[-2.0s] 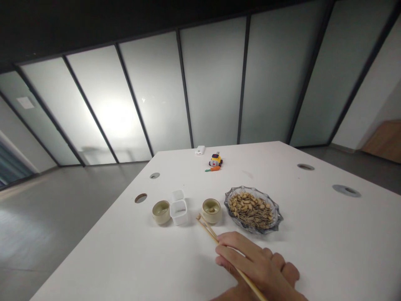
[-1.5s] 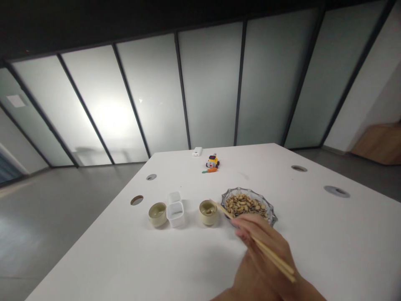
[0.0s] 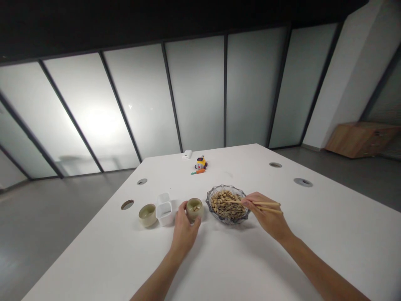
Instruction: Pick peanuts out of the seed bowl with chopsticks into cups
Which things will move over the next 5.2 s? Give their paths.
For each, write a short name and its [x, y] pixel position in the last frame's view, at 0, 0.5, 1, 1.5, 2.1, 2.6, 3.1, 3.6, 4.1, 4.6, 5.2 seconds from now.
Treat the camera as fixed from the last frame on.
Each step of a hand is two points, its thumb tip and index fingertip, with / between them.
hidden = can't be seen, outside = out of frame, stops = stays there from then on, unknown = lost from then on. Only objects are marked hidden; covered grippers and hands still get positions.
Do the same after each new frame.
pair of wooden chopsticks: [253, 205] [256, 200] [249, 197] [247, 200] [238, 215] [243, 211] [248, 209] [246, 198] [245, 204] [259, 203] [252, 205]
left hand: [197, 217]/[189, 204] [198, 216]/[186, 202] [200, 218]/[189, 204] [201, 219]/[190, 204] [202, 220]/[193, 205] [203, 220]/[193, 206] stops
right hand: [243, 200]/[242, 205] [247, 195]/[245, 200] [256, 188]/[255, 194] [259, 190]/[254, 197] [234, 209]/[228, 212] [235, 209]/[231, 209] [241, 203]/[236, 205] [255, 191]/[251, 195] [250, 196]/[246, 201] [249, 196]/[245, 199] [243, 201]/[240, 202]

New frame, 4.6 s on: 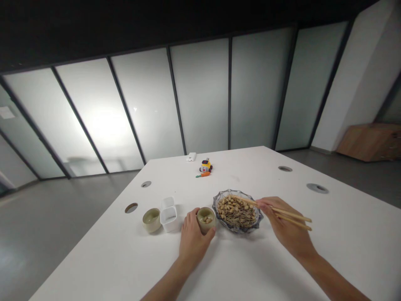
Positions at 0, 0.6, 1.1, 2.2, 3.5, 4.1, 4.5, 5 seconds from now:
pair of wooden chopsticks: [271, 211] [262, 213] [265, 199] [266, 209] [281, 202] [272, 209] [268, 208] [273, 200]
right hand: [260, 203]/[255, 206] [253, 207]/[249, 209] [275, 192]/[274, 196] [259, 204]/[256, 208] [277, 193]/[271, 198] [259, 202]/[255, 201] [260, 201]/[256, 205] [273, 192]/[267, 198]

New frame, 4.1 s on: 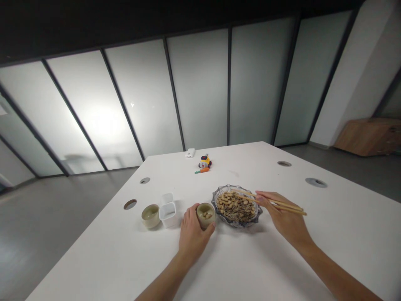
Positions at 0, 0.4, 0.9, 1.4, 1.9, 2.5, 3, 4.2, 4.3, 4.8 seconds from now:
pair of wooden chopsticks: [271, 203] [267, 202] [272, 195] [270, 199] [268, 207] [260, 210] [275, 206] [278, 199] [279, 199] [283, 203]
right hand: [258, 196]/[254, 195] [259, 195]/[255, 200] [272, 187]/[266, 193] [279, 192]/[270, 195] [260, 197]/[255, 205] [251, 206]/[248, 208] [265, 198]/[260, 202] [267, 189]/[261, 194] [268, 188]/[263, 194] [275, 192]/[271, 203]

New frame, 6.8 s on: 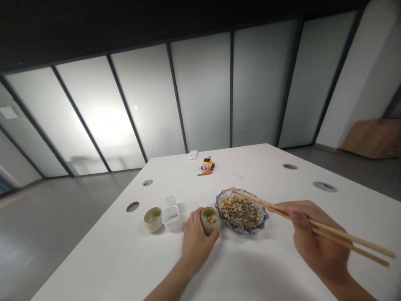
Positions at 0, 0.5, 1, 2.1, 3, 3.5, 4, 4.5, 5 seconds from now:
pair of wooden chopsticks: [301, 220] [277, 237] [250, 257] [278, 211] [284, 203] [286, 204] [277, 207] [283, 204] [270, 214]

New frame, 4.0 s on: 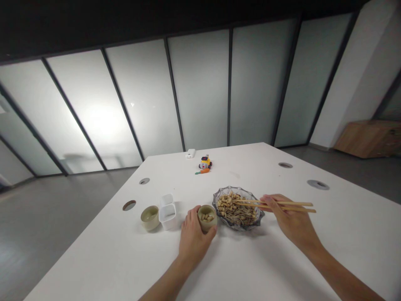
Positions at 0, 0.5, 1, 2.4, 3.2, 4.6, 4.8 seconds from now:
pair of wooden chopsticks: [273, 205] [279, 201] [266, 211] [256, 218] [269, 209] [278, 201] [286, 203]
right hand: [264, 195]/[261, 203] [270, 191]/[265, 197] [256, 207]/[252, 209] [252, 209]/[245, 214] [260, 205]/[257, 207] [270, 190]/[264, 197] [276, 191]/[271, 198]

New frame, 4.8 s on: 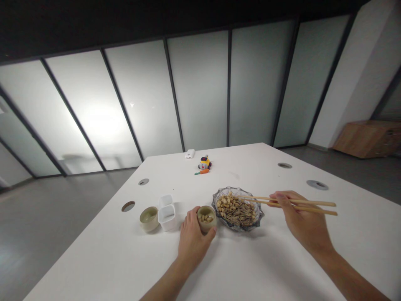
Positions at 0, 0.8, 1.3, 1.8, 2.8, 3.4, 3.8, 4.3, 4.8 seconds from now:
pair of wooden chopsticks: [285, 203] [279, 210] [274, 211] [290, 201] [266, 215] [258, 220] [259, 220] [263, 213] [256, 229]
right hand: [276, 191]/[271, 198] [264, 203]/[261, 207] [260, 205]/[261, 216] [278, 188]/[273, 198] [258, 207]/[252, 213] [248, 215]/[244, 218] [249, 213]/[245, 217] [256, 205]/[250, 212] [245, 227]/[240, 229]

